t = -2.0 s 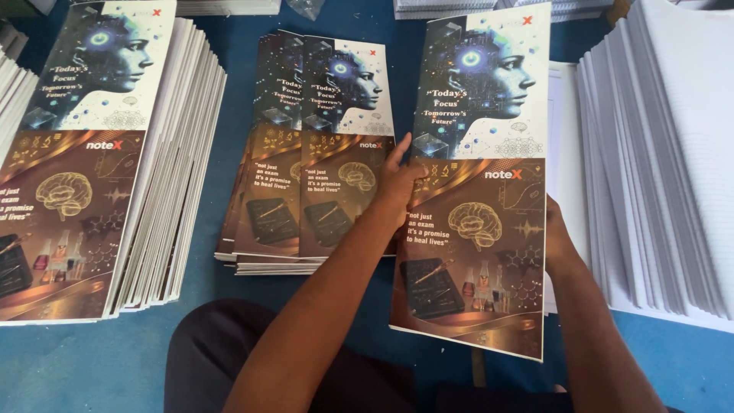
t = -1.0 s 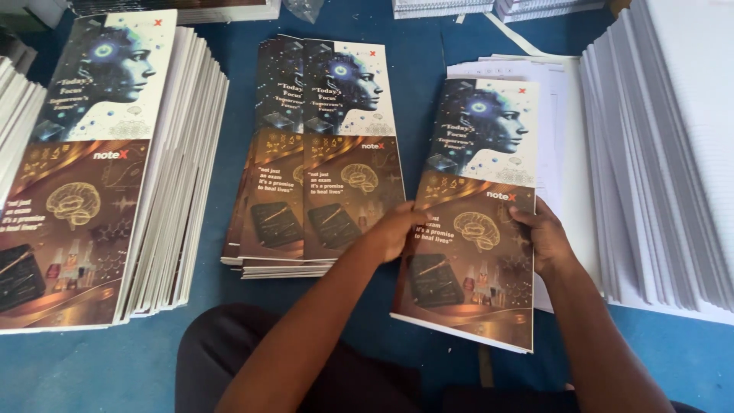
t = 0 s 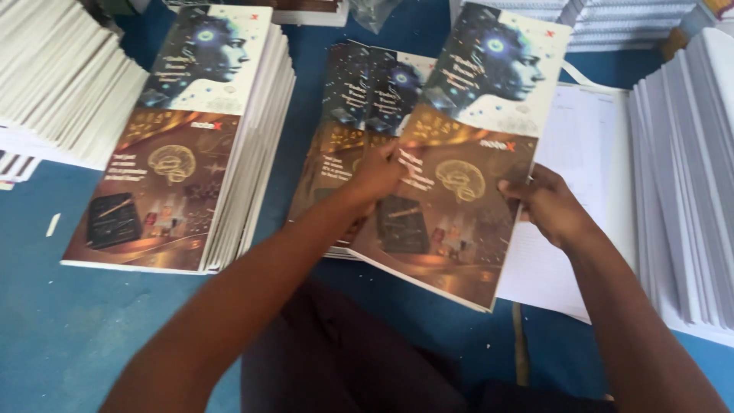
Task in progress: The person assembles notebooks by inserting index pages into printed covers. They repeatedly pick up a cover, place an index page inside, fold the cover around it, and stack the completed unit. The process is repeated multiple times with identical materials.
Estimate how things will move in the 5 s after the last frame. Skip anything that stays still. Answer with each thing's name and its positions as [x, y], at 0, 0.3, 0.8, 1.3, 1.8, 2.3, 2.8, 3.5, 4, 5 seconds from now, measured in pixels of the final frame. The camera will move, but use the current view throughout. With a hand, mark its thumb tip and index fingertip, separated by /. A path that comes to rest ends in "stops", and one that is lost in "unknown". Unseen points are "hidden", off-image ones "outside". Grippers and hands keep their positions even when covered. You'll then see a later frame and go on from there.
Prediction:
noteX notebook with printed cover: [470, 147] [376, 103] [213, 112] [199, 137] [203, 138] [207, 142] [202, 144] [192, 117] stops
folded white index sheet: [568, 189] [568, 189] [568, 189] [568, 189] [568, 189] [568, 189] [568, 189] [568, 189] [568, 189] [549, 172]
left hand: [410, 170]/[415, 151] [309, 136]/[313, 112] [146, 150]/[150, 128] [132, 167]/[128, 155] [140, 166]/[129, 160] [141, 166]/[145, 175] [142, 167]/[119, 134] [349, 122]/[348, 132] [475, 219]/[476, 211] [505, 274]/[515, 247]
right hand: [505, 184]/[501, 175] [404, 142]/[404, 131] [246, 142]/[247, 130] [218, 158]/[226, 149] [216, 164]/[231, 160] [226, 167]/[261, 154] [215, 172]/[248, 154] [420, 181]/[430, 163] [540, 252]/[562, 235] [539, 262]/[581, 237]

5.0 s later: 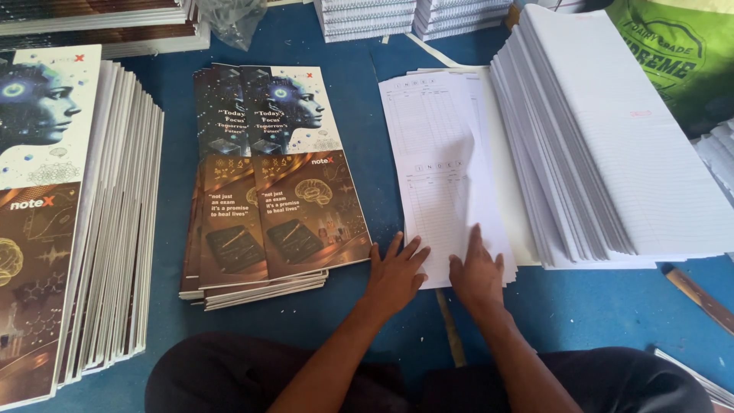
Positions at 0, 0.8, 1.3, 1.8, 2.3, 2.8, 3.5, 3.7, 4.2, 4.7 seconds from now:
folded white index sheet: [436, 172] [400, 175] [396, 179] [396, 188] [403, 186] stops
folded bundle of ruled pages: [625, 126] [625, 126] [625, 126] [625, 126] [625, 126] [616, 122] [613, 130] [600, 130] [601, 133] [585, 152]
left hand: [424, 278]/[427, 249] [362, 217]/[355, 204] [327, 231]/[306, 207] [323, 231]/[296, 213] [389, 217]/[380, 199] [480, 212]/[472, 201] [585, 206]/[583, 207] [600, 214]/[591, 213] [584, 204]/[575, 201] [534, 216]/[529, 202]
right hand: [452, 258]/[482, 225] [407, 264]/[419, 226] [424, 262]/[442, 233] [427, 262]/[446, 238] [543, 191]/[562, 166] [609, 208]/[624, 184] [597, 196]/[611, 191] [631, 199]/[649, 194] [644, 196]/[689, 193] [633, 166]/[621, 166]

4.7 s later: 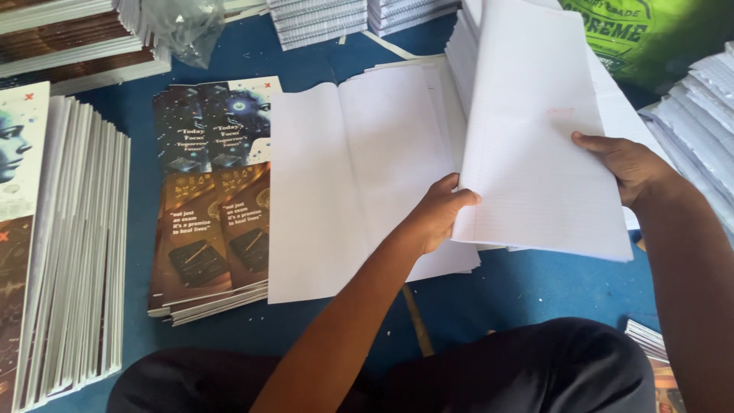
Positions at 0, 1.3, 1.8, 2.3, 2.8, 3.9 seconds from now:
folded white index sheet: [356, 184] [343, 189] [329, 193] [333, 190] [374, 186] [363, 171]
folded bundle of ruled pages: [539, 128] [415, 162] [406, 165] [390, 176] [420, 176] hidden
left hand: [478, 199]/[478, 186] [271, 236]/[253, 219] [257, 203]/[266, 189] [317, 199]/[330, 186] [357, 235]/[350, 212] [312, 173]/[315, 158]
right hand: [574, 138]/[568, 139] [439, 174]/[442, 152] [431, 182]/[436, 162] [412, 188]/[417, 168] [406, 195]/[409, 176] [392, 188]/[389, 170]

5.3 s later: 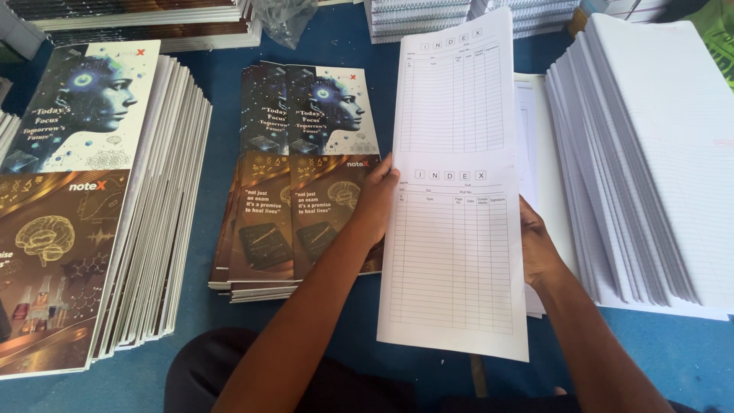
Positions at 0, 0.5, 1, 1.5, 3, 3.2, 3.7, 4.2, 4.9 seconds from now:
folded white index sheet: [454, 180] [448, 182] [449, 177] [486, 187] [473, 174] [465, 215] [464, 219] [459, 227] [469, 221]
left hand: [397, 169]/[401, 152] [395, 169]/[402, 173] [409, 161]/[413, 161] [437, 161]/[443, 159] [430, 161]/[432, 164] [434, 192]/[432, 193] [423, 216]/[425, 223] [426, 241]/[426, 239] [433, 236]/[429, 227]
right hand: [486, 215]/[480, 193] [481, 211]/[476, 194] [486, 211]/[479, 195] [509, 200]/[487, 206] [538, 189]/[517, 183] [496, 215]/[504, 222] [493, 227]/[502, 223] [479, 238]/[485, 237] [489, 236]/[497, 235]

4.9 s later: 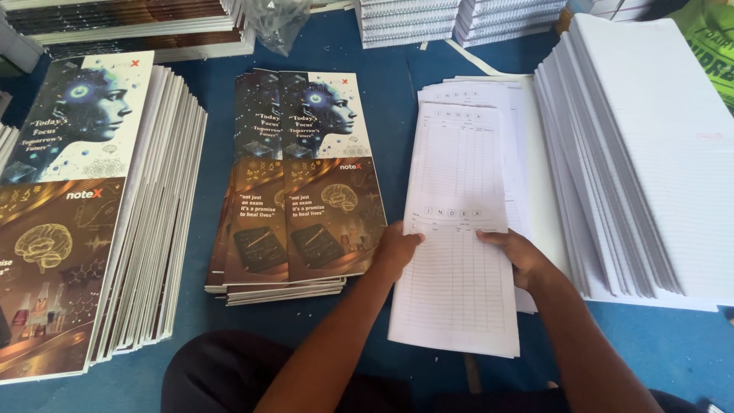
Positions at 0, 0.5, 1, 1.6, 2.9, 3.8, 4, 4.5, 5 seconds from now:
folded noteX printed cover: [329, 169] [329, 169] [326, 174] [330, 175] [402, 177] [443, 207] [435, 207] [443, 203] [444, 193]
folded white index sheet: [456, 219] [460, 210] [474, 213] [475, 214] [503, 195] [510, 189] [505, 189] [507, 175] hidden
left hand: [422, 235]/[419, 227] [410, 233]/[398, 235] [378, 282]/[368, 257] [354, 233]/[352, 226] [412, 240]/[409, 256] [419, 246]/[416, 243] [380, 215]/[362, 197] [379, 197]/[371, 175] [378, 188]/[372, 164]
right hand: [476, 233]/[485, 233] [483, 228]/[489, 212] [499, 232]/[506, 215] [499, 233]/[507, 215] [528, 218]/[535, 198] [488, 224]/[487, 206] [487, 222]/[485, 205] [481, 223]/[477, 203] [482, 231]/[479, 205]

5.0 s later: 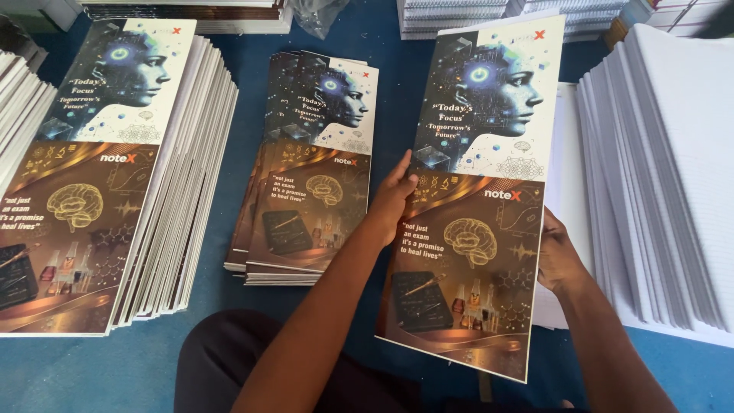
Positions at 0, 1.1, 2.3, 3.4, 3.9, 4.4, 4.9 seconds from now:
folded noteX printed cover: [478, 187] [484, 180] [465, 210] [442, 185] [280, 125] [107, 153] [108, 172]
left hand: [416, 175]/[410, 151] [420, 171]/[413, 146] [419, 196]/[412, 176] [394, 216]/[394, 194] [225, 162]/[229, 130] [52, 194]/[58, 173] [60, 208]/[55, 195]
right hand: [515, 229]/[514, 202] [512, 235]/[517, 218] [528, 217]/[502, 225] [471, 210]/[477, 211] [321, 166]/[323, 146] [154, 187]/[160, 155] [145, 203]/[157, 179]

